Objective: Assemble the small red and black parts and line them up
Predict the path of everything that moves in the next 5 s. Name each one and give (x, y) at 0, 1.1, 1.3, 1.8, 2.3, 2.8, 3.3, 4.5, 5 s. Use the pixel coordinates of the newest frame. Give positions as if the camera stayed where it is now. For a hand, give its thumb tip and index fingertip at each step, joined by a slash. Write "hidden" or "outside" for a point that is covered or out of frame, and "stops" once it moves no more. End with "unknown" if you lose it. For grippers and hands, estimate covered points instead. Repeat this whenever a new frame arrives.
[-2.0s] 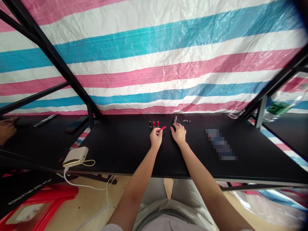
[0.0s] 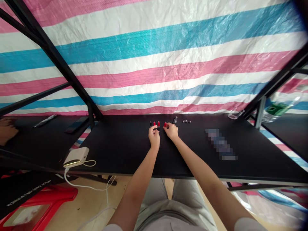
black plastic sleeve: (174, 120) (174, 121) (173, 120) (169, 127) (165, 131) (162, 129) (165, 130) (169, 124) (169, 124)
silver metal connector: (176, 121) (176, 121) (175, 120) (171, 126) (167, 132) (167, 128) (168, 130) (168, 126) (169, 127)
left hand: (156, 130)/(157, 126) (157, 132)/(158, 128) (156, 131)/(157, 128) (161, 133)/(163, 127) (165, 132)/(165, 131) (163, 130)/(162, 128) (166, 131)/(164, 129) stops
right hand: (164, 127)/(165, 127) (174, 124)/(177, 123) (173, 122)/(176, 121) (169, 129)/(170, 130) (167, 133)/(165, 133) (171, 130)/(170, 129) (170, 131)/(169, 127) (168, 128)/(169, 126) (173, 131)/(172, 132)

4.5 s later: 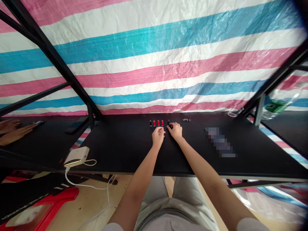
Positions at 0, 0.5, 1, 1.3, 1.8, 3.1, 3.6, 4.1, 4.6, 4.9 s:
black plastic sleeve: (168, 123) (169, 122) (169, 122) (169, 122) (171, 120) (162, 128) (166, 129) (172, 125) (172, 118) (172, 117)
silver metal connector: (168, 125) (169, 125) (169, 125) (169, 125) (171, 124) (165, 126) (168, 130) (171, 124) (174, 119) (173, 118)
right hand: (168, 127)/(169, 125) (173, 129)/(172, 131) (173, 130)/(172, 131) (171, 130)/(170, 129) (169, 130)/(168, 125) (168, 130)/(166, 128) (168, 131)/(166, 130) (172, 126)/(172, 125) (172, 120)/(173, 120) (171, 120)/(172, 120)

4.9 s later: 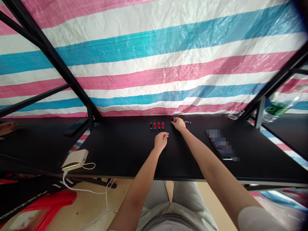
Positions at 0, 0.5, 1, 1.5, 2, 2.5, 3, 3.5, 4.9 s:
red plastic sleeve: (163, 124) (163, 124) (163, 124) (163, 124) (166, 129) (170, 134) stops
silver metal connector: (163, 128) (163, 128) (163, 128) (166, 130) (170, 132) (174, 135) (173, 136) (172, 136) (177, 131)
left hand: (165, 136)/(169, 134) (165, 136)/(169, 134) (166, 137)/(170, 135) (166, 135)/(166, 126) (166, 128)/(166, 124) (167, 135)/(168, 133) (167, 135)/(168, 133) (166, 135)/(166, 134) (171, 138)/(170, 137)
right hand: (172, 122)/(173, 122) (174, 123)/(174, 122) (176, 127)/(176, 122) (180, 134)/(178, 132) (181, 136)/(178, 134) (177, 135)/(175, 135) (174, 135)/(174, 139) (174, 137)/(172, 135) (180, 135)/(179, 135)

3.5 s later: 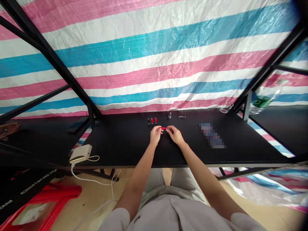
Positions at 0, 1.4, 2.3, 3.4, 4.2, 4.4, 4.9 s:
red plastic sleeve: (163, 128) (163, 129) (168, 117) stops
red plastic sleeve: (156, 120) (156, 120) (156, 120) (156, 120) (160, 123) (161, 125) (162, 127)
silver metal connector: (167, 128) (171, 124) (172, 117) stops
silver metal connector: (156, 123) (156, 123) (156, 123) (156, 123) (163, 123) (165, 123) (166, 126)
left hand: (161, 128)/(161, 127) (166, 130)/(164, 130) (168, 118)/(169, 118) (167, 125)/(166, 121) (159, 122)/(161, 121) (160, 125)/(161, 123) (161, 127)/(162, 125)
right hand: (168, 130)/(167, 128) (173, 128)/(173, 128) (172, 119)/(173, 119) (172, 123)/(171, 124) (169, 125)/(168, 126) stops

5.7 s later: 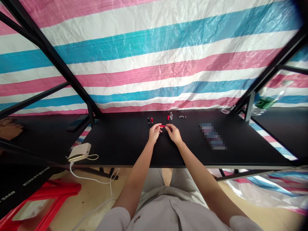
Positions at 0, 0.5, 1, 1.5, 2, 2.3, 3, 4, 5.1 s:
red plastic sleeve: (162, 126) (162, 128) (160, 127) (162, 127) (162, 127) (167, 124) (168, 118) stops
red plastic sleeve: (152, 119) (152, 119) (152, 119) (152, 119) (152, 119) (152, 119) (152, 119) (152, 119) (158, 123)
silver metal connector: (166, 126) (165, 129) (166, 128) (174, 122) (172, 119) stops
silver metal connector: (152, 123) (152, 123) (152, 123) (152, 123) (152, 123) (152, 123) (152, 123) (152, 123) (161, 125)
left hand: (161, 126)/(161, 124) (162, 126)/(161, 126) (164, 127)/(161, 127) (164, 129)/(163, 128) (164, 129)/(163, 128) (168, 126)/(168, 126) (168, 120)/(168, 120) (164, 125)/(162, 122) (156, 122)/(158, 121)
right hand: (167, 128)/(166, 126) (165, 129)/(165, 129) (169, 129)/(169, 128) (174, 123)/(174, 124) (172, 122)/(172, 121) stops

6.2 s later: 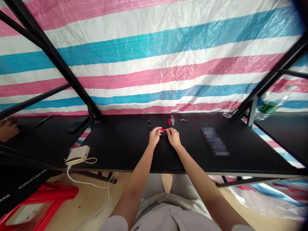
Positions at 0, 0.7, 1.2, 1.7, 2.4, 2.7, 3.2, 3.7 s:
red plastic sleeve: (162, 130) (162, 130) (161, 130) (160, 129) (159, 129) (162, 130) (168, 125) (169, 125)
silver metal connector: (166, 130) (166, 130) (165, 130) (164, 129) (164, 130) (175, 127) (174, 125) (174, 125)
left hand: (161, 129)/(162, 128) (160, 129)/(162, 128) (160, 129)/(160, 127) (162, 130)/(160, 127) (162, 130)/(161, 129) (164, 132)/(164, 131) (169, 126)/(169, 127) (170, 128)/(168, 126)
right hand: (167, 130)/(166, 132) (167, 130)/(166, 130) (166, 132)/(164, 130) (166, 132)/(164, 129) (168, 132)/(167, 131) (176, 128)/(175, 128) stops

